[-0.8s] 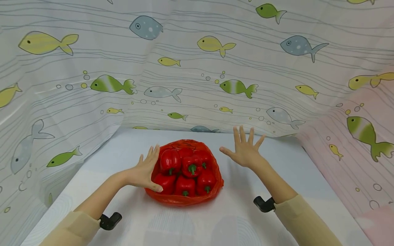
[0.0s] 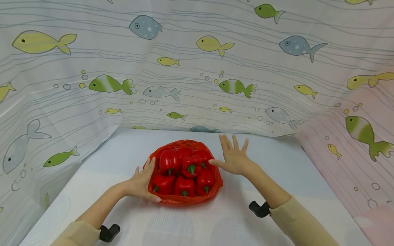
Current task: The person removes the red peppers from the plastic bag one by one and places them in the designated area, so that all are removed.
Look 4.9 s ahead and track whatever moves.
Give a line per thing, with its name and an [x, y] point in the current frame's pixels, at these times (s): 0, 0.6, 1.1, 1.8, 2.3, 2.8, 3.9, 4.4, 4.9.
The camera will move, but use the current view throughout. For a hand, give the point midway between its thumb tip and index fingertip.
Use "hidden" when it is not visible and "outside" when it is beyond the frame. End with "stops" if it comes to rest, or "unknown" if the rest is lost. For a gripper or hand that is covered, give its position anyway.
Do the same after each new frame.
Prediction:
red bell pepper: [191, 166] [191, 166] [189, 163] [189, 164] [192, 158] [198, 153] [214, 146] [229, 141] [240, 136]
right hand: [212, 149] [188, 154] [181, 161] [181, 162] [185, 161] [192, 155] [208, 147] [224, 141] [235, 137]

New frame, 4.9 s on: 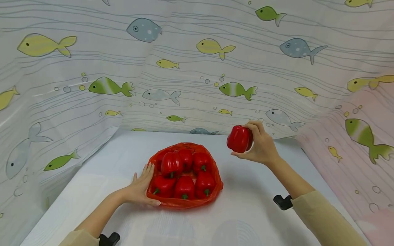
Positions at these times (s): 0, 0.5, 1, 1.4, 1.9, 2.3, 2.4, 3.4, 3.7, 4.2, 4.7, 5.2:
red bell pepper: [240, 139] [250, 138] [247, 144] [237, 152] [233, 156] [231, 154] [231, 154] [226, 157] stops
right hand: [236, 140] [245, 139] [245, 142] [234, 149] [230, 153] [227, 152] [226, 151] [224, 149] [222, 148] [209, 149] [201, 150] [191, 150]

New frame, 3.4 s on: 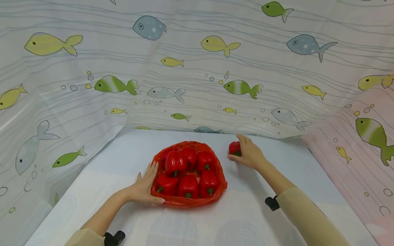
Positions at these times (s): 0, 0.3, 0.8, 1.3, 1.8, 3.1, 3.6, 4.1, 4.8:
right hand: [230, 146] [227, 145] [214, 145] [207, 146] [197, 145] [168, 156] [164, 156] stops

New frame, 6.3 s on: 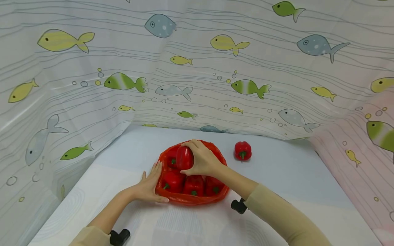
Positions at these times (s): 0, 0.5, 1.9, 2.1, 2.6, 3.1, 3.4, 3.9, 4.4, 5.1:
red bell pepper: [185, 158] [188, 155] [200, 152] [204, 151] [213, 149] [227, 146] [234, 145] [244, 147] [253, 150] [255, 158]
right hand: [177, 159] [180, 157] [193, 153] [196, 152] [205, 149] [219, 146] [226, 145] [237, 146] [245, 150] [247, 159]

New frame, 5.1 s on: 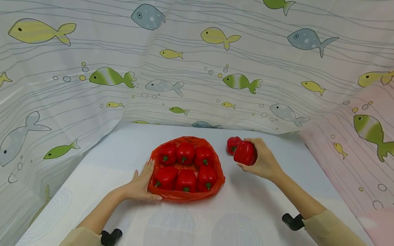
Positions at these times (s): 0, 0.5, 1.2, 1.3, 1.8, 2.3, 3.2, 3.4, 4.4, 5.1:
red bell pepper: [245, 153] [241, 163] [238, 166] [237, 165] [238, 163] [242, 166] stops
right hand: [239, 154] [236, 164] [231, 165] [231, 165] [232, 164] [233, 158] [215, 153] [211, 153] [201, 157] [198, 162]

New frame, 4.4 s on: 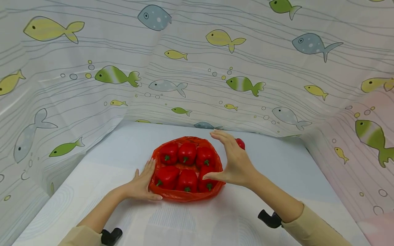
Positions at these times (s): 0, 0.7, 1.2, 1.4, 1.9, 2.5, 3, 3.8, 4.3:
right hand: [204, 157] [201, 162] [197, 164] [198, 164] [199, 173] [198, 178] [197, 179] stops

